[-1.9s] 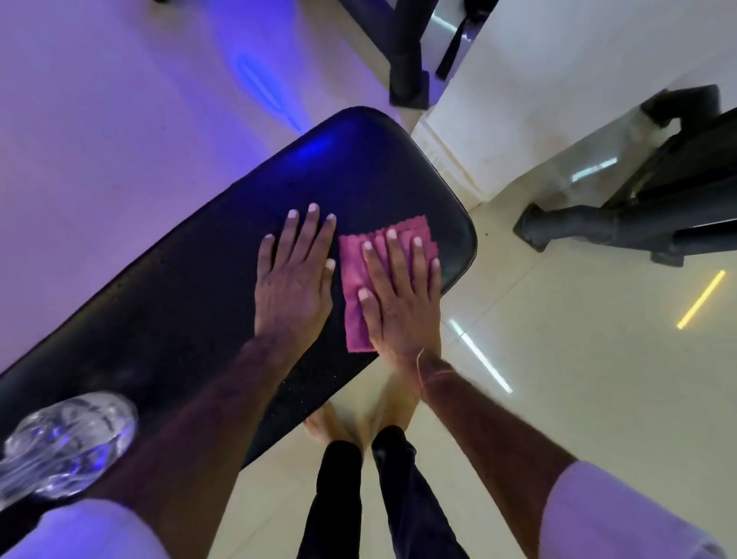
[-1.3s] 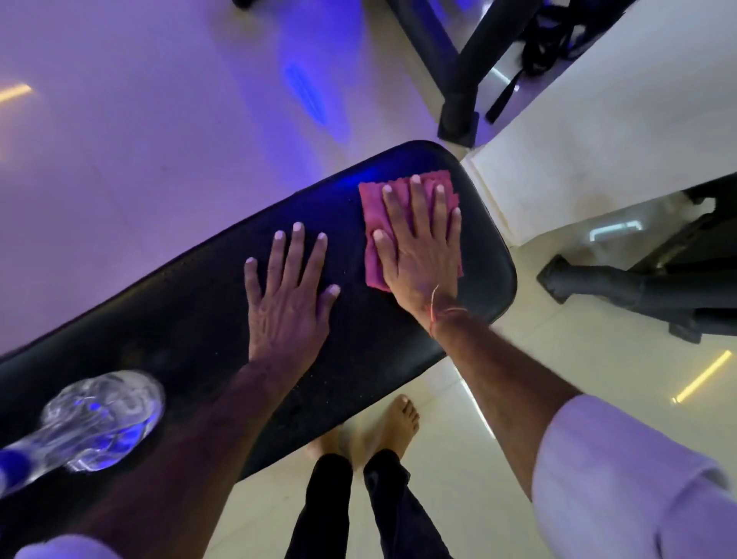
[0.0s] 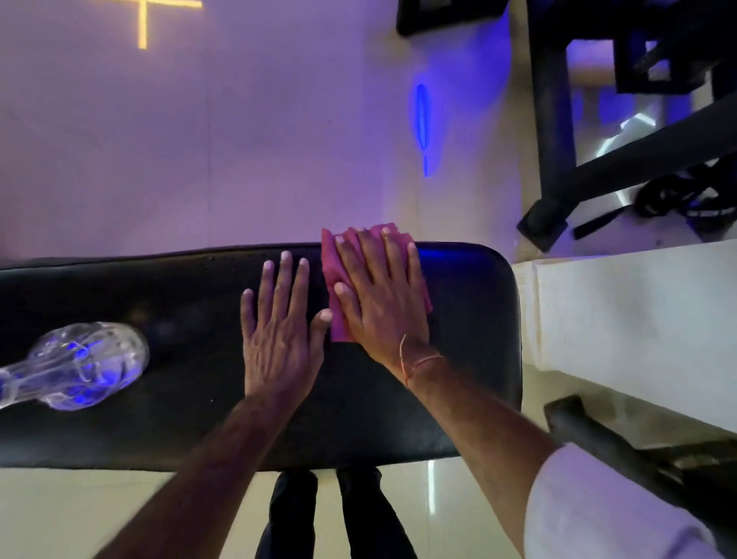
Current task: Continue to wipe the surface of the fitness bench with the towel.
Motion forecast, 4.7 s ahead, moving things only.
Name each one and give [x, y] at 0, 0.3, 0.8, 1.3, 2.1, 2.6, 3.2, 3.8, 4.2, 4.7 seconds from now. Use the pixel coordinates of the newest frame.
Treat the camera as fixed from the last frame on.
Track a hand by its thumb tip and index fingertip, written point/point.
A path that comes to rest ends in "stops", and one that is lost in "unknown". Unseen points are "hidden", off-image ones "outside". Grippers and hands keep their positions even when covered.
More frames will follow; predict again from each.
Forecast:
pink towel: [372, 280] [385, 270] [344, 277] [304, 309] [298, 320] [309, 310] [233, 283] [278, 327] [286, 343] [310, 330]
left hand: [325, 308]/[300, 264] [305, 311]/[281, 268] [281, 329]/[257, 283] [242, 352]/[220, 306] [239, 360]/[214, 313] [245, 376]/[209, 331] [244, 379]/[199, 350] [245, 393]/[192, 366] [236, 409]/[179, 376] [243, 416]/[192, 376]
right hand: [343, 281]/[350, 237] [361, 261]/[372, 223] [314, 275]/[319, 233] [276, 320]/[275, 274] [275, 332]/[273, 285] [288, 323]/[278, 278] [206, 302]/[182, 259] [269, 347]/[228, 320] [278, 363]/[237, 336] [289, 341]/[275, 295]

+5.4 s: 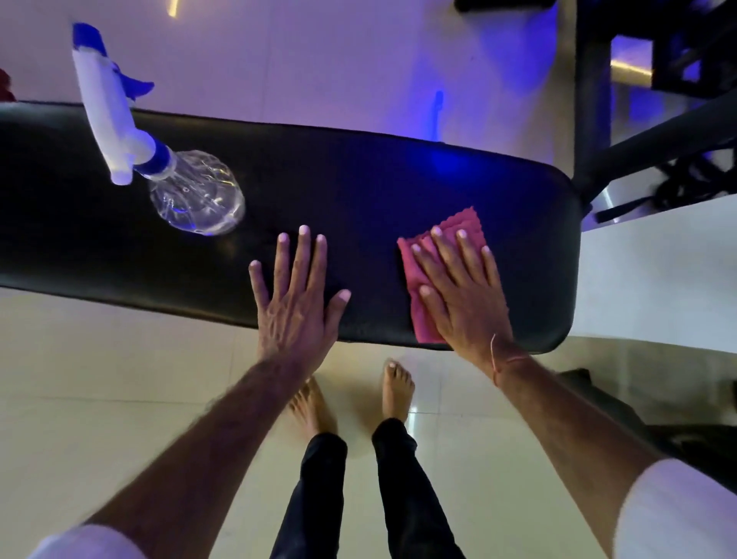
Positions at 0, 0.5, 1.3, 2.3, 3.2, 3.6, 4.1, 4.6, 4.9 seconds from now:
pink towel: [447, 274] [412, 240] [388, 258] [368, 277] [369, 272] [407, 290] [410, 328] [462, 322] [411, 322]
left hand: [342, 288]/[314, 240] [337, 279]/[317, 238] [346, 222]/[342, 217] [292, 295]/[260, 256] [276, 306]/[250, 260] [312, 307]/[295, 257] [347, 311]/[344, 266] [348, 315]/[344, 268] [330, 317]/[335, 275]
right hand: [425, 282]/[426, 240] [382, 245]/[396, 203] [407, 224]/[415, 216] [335, 291]/[325, 243] [335, 263]/[343, 218] [380, 274]/[394, 235] [388, 331]/[395, 289] [444, 322]/[462, 287] [390, 328]/[402, 288]

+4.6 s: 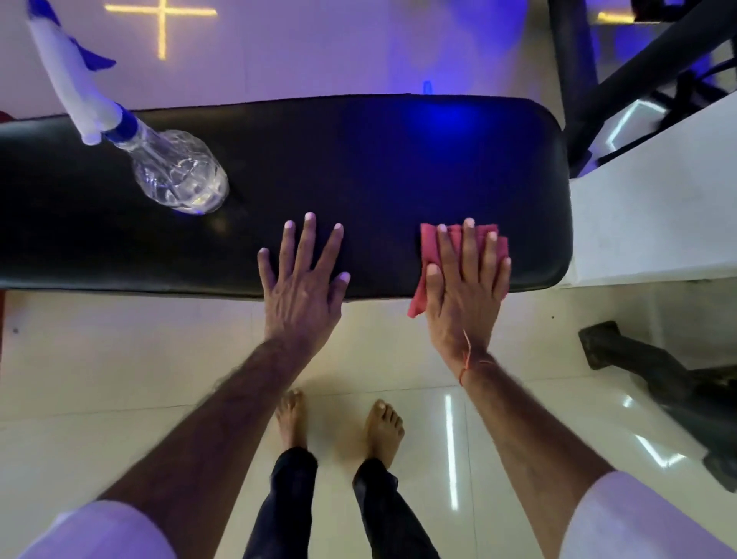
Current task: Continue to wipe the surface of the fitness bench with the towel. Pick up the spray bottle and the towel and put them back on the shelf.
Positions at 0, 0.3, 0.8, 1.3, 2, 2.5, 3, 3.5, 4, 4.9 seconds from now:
pink towel: [457, 263] [405, 269] [372, 271] [294, 278] [267, 252] [289, 227] [293, 211] [281, 196] [264, 167] hidden
left hand: [342, 270]/[331, 225] [324, 274]/[323, 233] [266, 279]/[269, 238] [224, 277]/[216, 232] [182, 270]/[174, 227] [215, 271]/[200, 230] [237, 252]/[213, 225] [213, 211]/[167, 211] [167, 117]/[151, 129] unknown
right hand: [438, 264]/[452, 229] [385, 278]/[392, 237] [346, 266]/[373, 233] [270, 287]/[279, 246] [247, 251]/[255, 208] [258, 217]/[274, 176] [257, 220]/[253, 175] [271, 197]/[260, 163] [259, 169]/[253, 155] unknown

